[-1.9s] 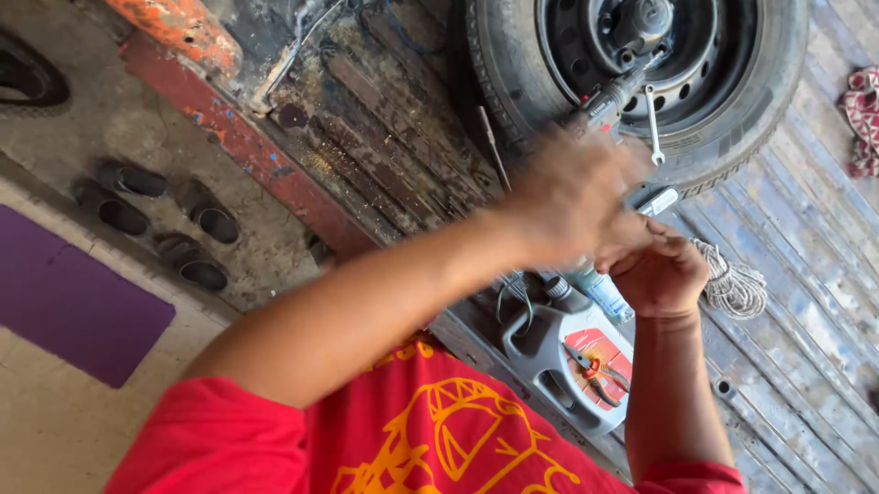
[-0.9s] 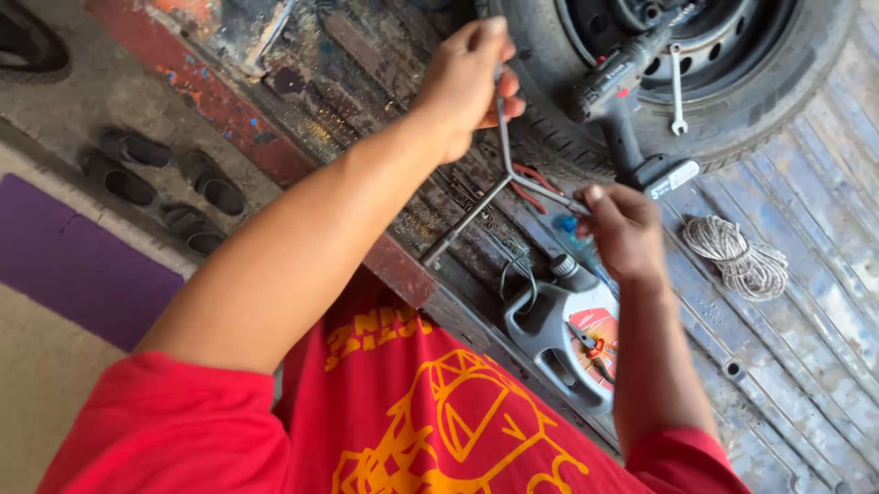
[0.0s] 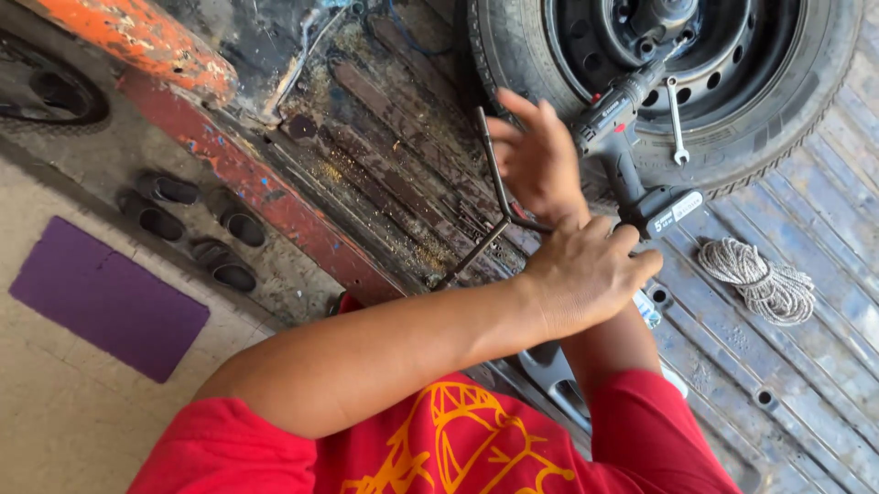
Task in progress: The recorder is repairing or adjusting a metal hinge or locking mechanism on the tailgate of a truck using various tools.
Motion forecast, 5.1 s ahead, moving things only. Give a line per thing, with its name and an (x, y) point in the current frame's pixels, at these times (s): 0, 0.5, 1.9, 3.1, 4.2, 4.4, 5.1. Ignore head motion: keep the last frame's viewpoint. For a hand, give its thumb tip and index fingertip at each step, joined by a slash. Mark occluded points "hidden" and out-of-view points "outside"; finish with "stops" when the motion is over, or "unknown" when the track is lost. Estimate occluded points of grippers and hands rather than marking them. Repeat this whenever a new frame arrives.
Y-shaped socket wrench: (507, 218) (505, 219) (511, 196) hidden (510, 209) (515, 215) (505, 198)
left hand: (633, 273)/(640, 258) (539, 114)/(534, 116) (523, 70)/(523, 92) (612, 132)/(607, 129) (648, 263)/(610, 234) (648, 226)/(617, 211) (494, 123)/(484, 149)
right hand: (549, 103)/(507, 100) (555, 213)/(545, 219) (578, 208)/(566, 230) (549, 163)/(541, 175) (491, 83)/(465, 86) (492, 124)/(483, 138) (568, 214)/(570, 175)

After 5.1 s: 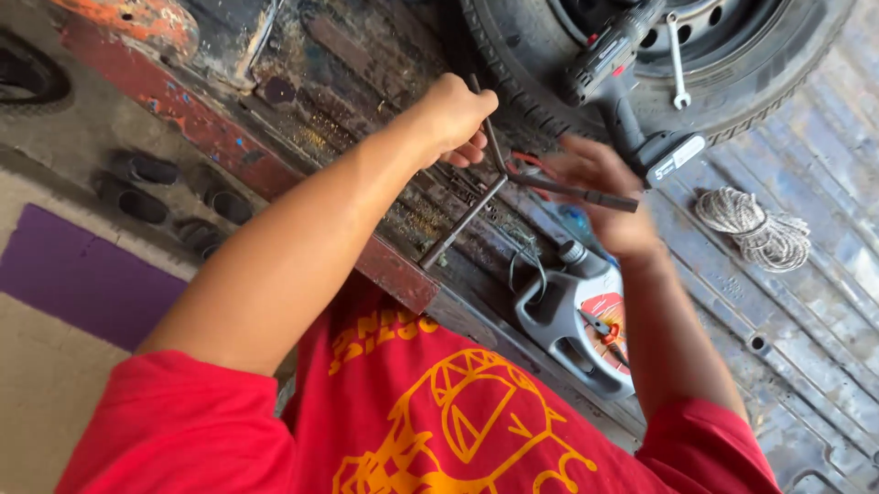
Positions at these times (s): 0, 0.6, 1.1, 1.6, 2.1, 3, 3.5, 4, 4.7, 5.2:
Y-shaped socket wrench: (505, 176) (483, 195) (510, 175) (493, 133) (484, 184) (479, 168) (475, 190) (472, 203) (463, 195) (455, 193)
left hand: (493, 96)/(482, 124) (358, 210)/(356, 200) (406, 195)/(386, 192) (569, 180)/(568, 161) (461, 163)/(447, 150) (560, 212)/(588, 159) (553, 231)/(551, 200) (607, 265)/(573, 239) (495, 121)/(474, 70) (593, 247)/(565, 207)
right hand: (572, 189)/(572, 149) (484, 192)/(485, 184) (482, 168)/(529, 185) (591, 124)/(564, 123) (475, 181)/(454, 153) (531, 177)/(493, 135) (480, 156)/(434, 140) (441, 90)/(438, 114) (578, 193)/(561, 215) (441, 97)/(419, 90)

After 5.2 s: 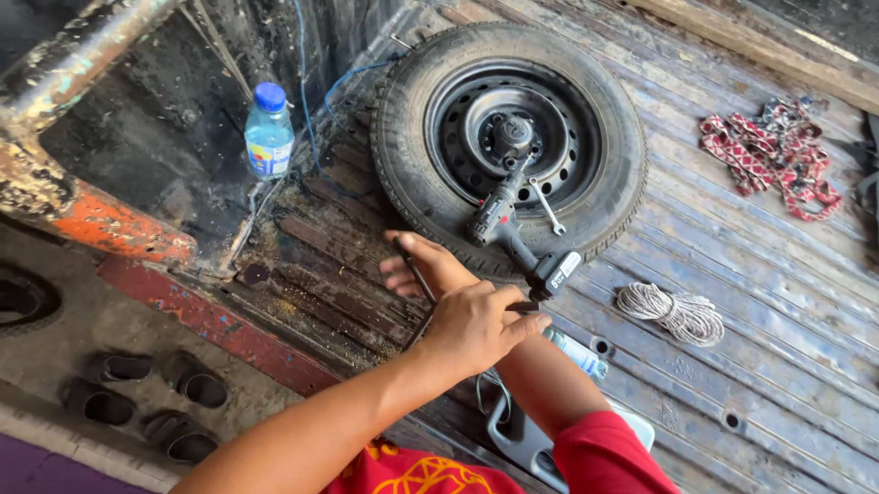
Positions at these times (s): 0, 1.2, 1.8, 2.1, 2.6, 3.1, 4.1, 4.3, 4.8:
Y-shaped socket wrench: (434, 307) (446, 303) (452, 308) (451, 305) (440, 302) (437, 304) (441, 314) (446, 304) (454, 288)
left hand: (547, 322)/(520, 297) (563, 337)/(544, 291) (424, 216)/(430, 237) (459, 237)/(440, 221) (558, 326)/(537, 294) (434, 212)/(437, 236) (558, 341)/(546, 329) (537, 298)/(527, 300) (421, 233)/(416, 234)
right hand: (408, 239)/(390, 237) (496, 254)/(473, 252) (515, 299)/(517, 319) (559, 301)/(536, 303) (451, 232)/(423, 233) (486, 299)/(480, 315) (430, 244)/(408, 236) (441, 269)/(423, 268) (533, 284)/(534, 298)

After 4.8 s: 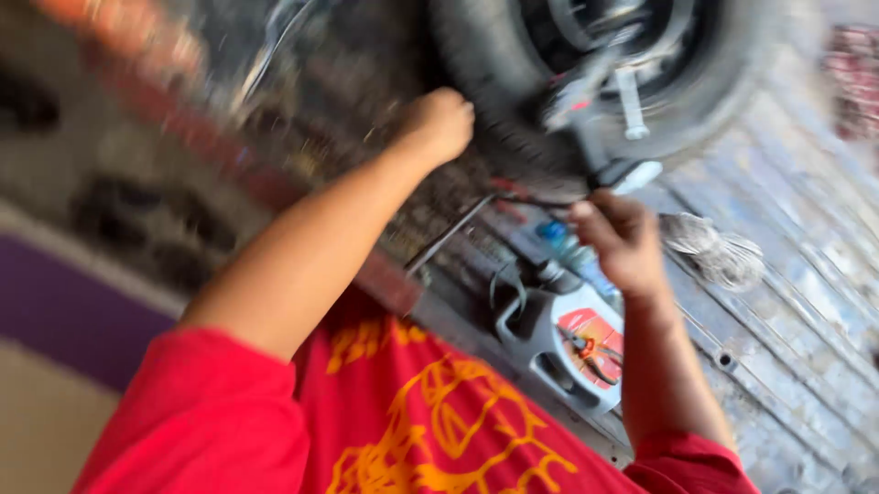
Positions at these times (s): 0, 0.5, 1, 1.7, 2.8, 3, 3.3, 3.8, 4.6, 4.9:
Y-shaped socket wrench: (493, 196) (601, 226) (556, 228) (494, 230) (616, 214) (611, 212) (520, 237) (466, 254) (472, 250) (472, 250)
silver combination spanner: (630, 103) (630, 103) (630, 103) (630, 103) (630, 103) (630, 103) (630, 103) (630, 103) (624, 93) (590, 132)
left hand: (471, 126)/(464, 127) (641, 269)/(633, 225) (650, 190)/(600, 199) (502, 136)/(504, 163) (426, 295)/(434, 291) (428, 299)/(434, 290) (431, 287)/(437, 268) (413, 290)/(412, 264) (391, 289)/(376, 242) (385, 297)/(367, 243)
right hand: (587, 212)/(581, 227) (635, 181)/(599, 174) (520, 159)/(505, 162) (492, 219)/(486, 212) (635, 206)/(610, 218) (613, 209)/(596, 209) (509, 235)/(503, 234) (461, 246)/(459, 254) (633, 103)/(641, 102) (653, 92)/(652, 90)

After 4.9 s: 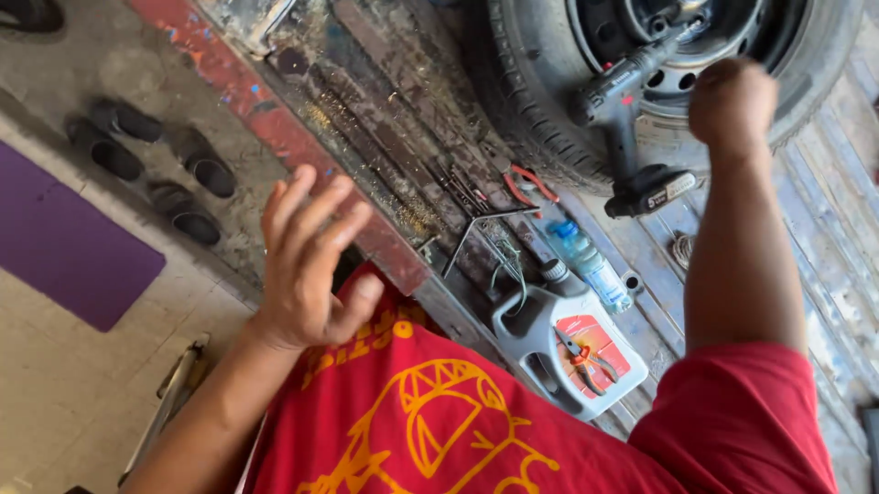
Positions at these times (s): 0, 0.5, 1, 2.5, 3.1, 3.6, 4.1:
silver combination spanner: (629, 113) (538, 192) (453, 203) (423, 217) (447, 244) (380, 188) (469, 243)
left hand: (369, 268)/(357, 202) (380, 268)/(402, 218) (389, 211)/(396, 188) (408, 204)/(385, 217) (385, 205)/(390, 171) (345, 217)/(312, 155) (360, 216)/(369, 193)
right hand: (706, 78)/(705, 75) (549, 187)/(531, 191) (462, 219)/(450, 197) (422, 232)/(421, 228) (472, 287)/(474, 269) (333, 126)/(333, 122) (492, 293)/(485, 285)

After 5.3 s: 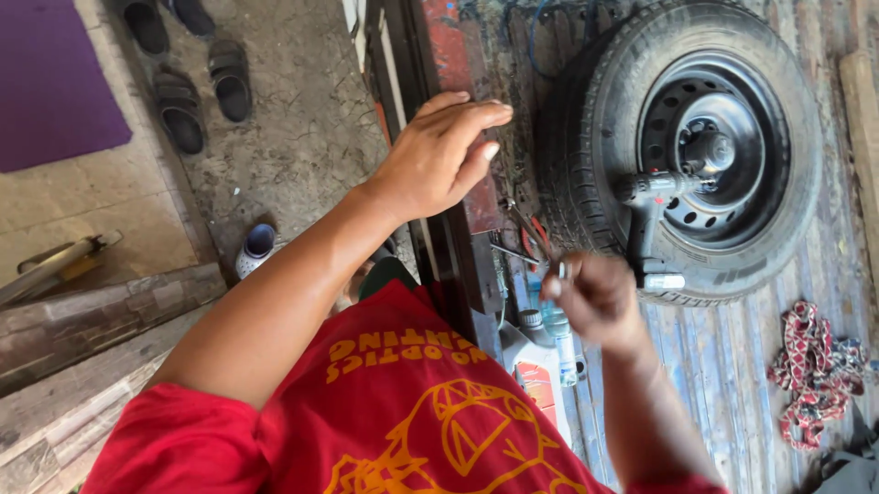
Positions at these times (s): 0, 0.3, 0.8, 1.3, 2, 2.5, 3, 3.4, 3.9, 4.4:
silver combination spanner: (536, 236) (502, 171) (484, 156) (483, 203) (492, 236) (563, 208) (486, 195) (544, 235) (494, 177) (548, 234)
left hand: (494, 149)/(503, 113) (475, 143)/(492, 107) (467, 133)/(490, 83) (470, 128)/(493, 75) (516, 193)/(517, 194) (508, 188)/(516, 193) (502, 133)/(507, 92) (501, 132)/(511, 94) (490, 134)/(507, 86) (491, 133)/(510, 89)
right hand: (547, 285)/(553, 282) (496, 112)/(505, 85) (462, 147)/(484, 99) (469, 196)/(478, 196) (490, 254)/(478, 263) (553, 232)/(579, 221) (495, 161)/(482, 187) (556, 284)/(569, 278) (491, 120)/(480, 131) (561, 272)/(572, 270)

